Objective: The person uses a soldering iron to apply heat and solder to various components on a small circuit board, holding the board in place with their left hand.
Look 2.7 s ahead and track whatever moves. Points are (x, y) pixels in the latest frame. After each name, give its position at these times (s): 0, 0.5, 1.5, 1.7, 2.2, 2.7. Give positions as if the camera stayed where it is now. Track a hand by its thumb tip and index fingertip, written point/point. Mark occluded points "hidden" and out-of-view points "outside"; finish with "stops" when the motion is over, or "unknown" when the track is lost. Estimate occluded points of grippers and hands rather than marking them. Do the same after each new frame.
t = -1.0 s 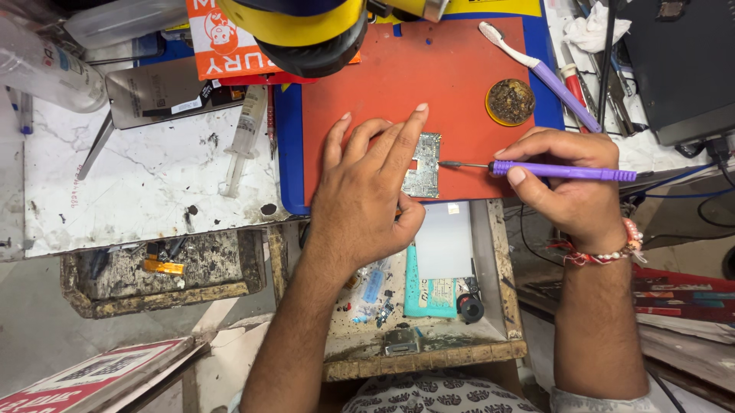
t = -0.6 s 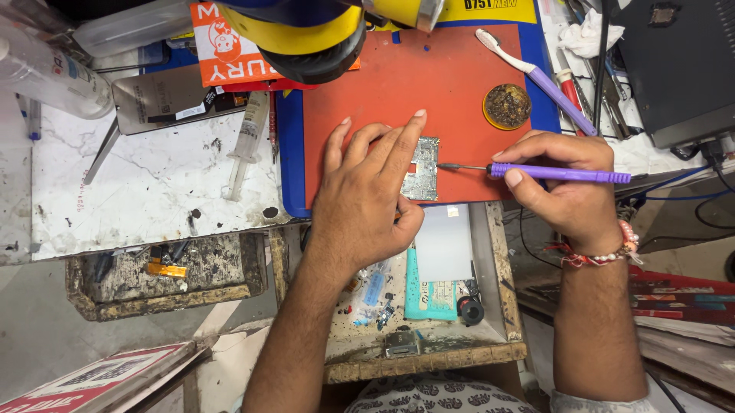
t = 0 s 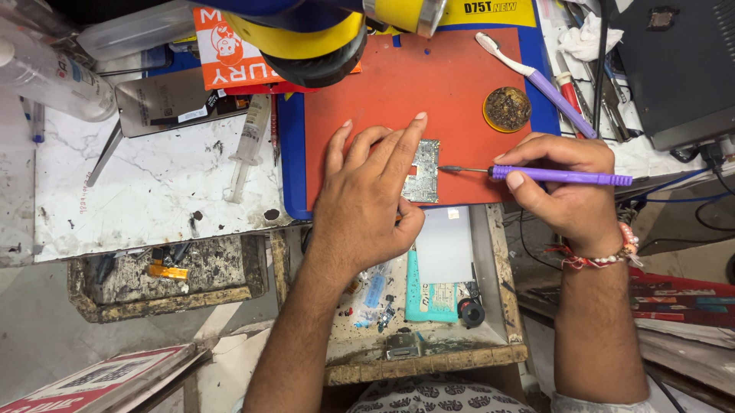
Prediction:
purple soldering iron: (537, 174) (536, 177) (578, 213) (585, 220) (596, 197) (516, 125)
left hand: (397, 206)/(415, 114) (400, 207)/(417, 117) (447, 226)/(464, 159) (458, 232)/(476, 165) (469, 211)/(488, 135) (391, 160)/(398, 63)
right hand: (509, 175)/(505, 163) (509, 176)/(502, 167) (547, 212)/(542, 198) (558, 219)/(552, 205) (565, 195)/(558, 181) (490, 129)/(485, 114)

